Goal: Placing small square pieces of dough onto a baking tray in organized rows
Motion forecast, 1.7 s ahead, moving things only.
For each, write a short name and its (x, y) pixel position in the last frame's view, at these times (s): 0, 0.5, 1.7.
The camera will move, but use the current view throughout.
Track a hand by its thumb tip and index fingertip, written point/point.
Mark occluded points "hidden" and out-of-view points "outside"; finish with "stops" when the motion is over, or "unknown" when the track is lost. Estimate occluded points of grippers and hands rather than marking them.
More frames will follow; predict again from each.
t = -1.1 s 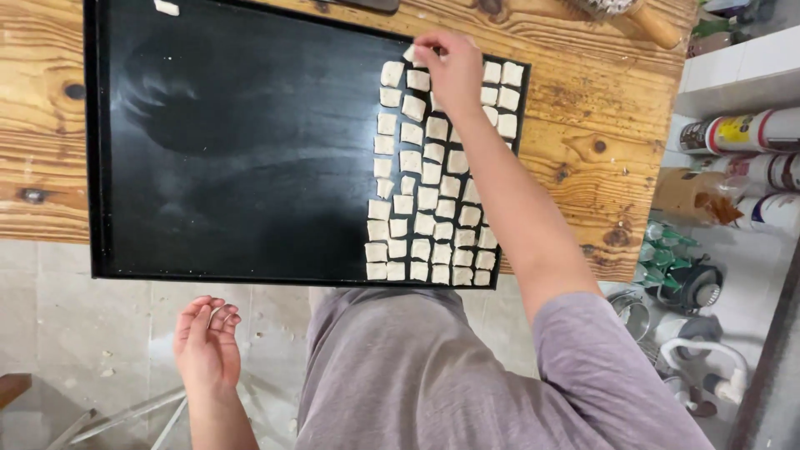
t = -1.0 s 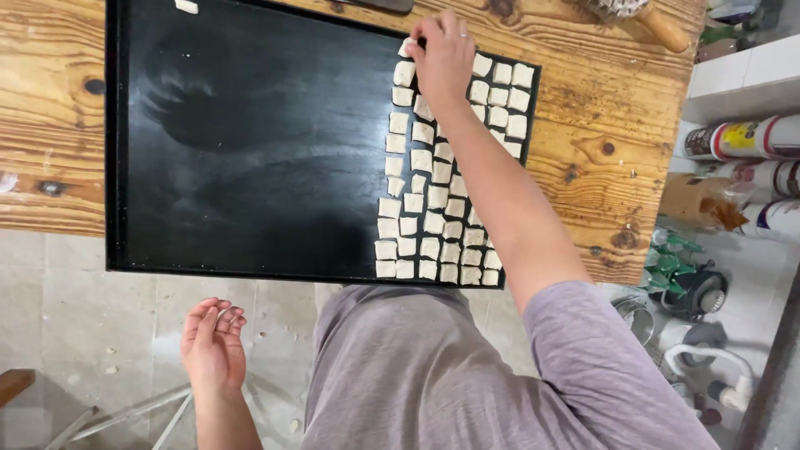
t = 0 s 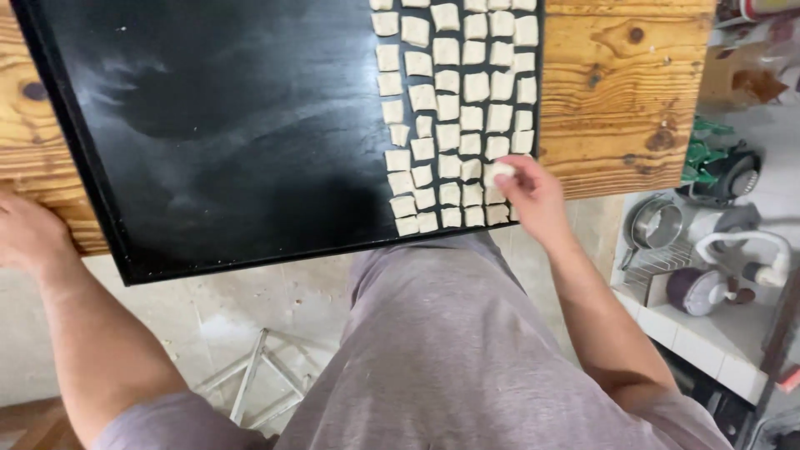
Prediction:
small square dough piece: (499, 174) (368, 234) (314, 262)
right hand: (494, 181)/(496, 162) (367, 239)/(379, 223) (160, 72)/(124, 49)

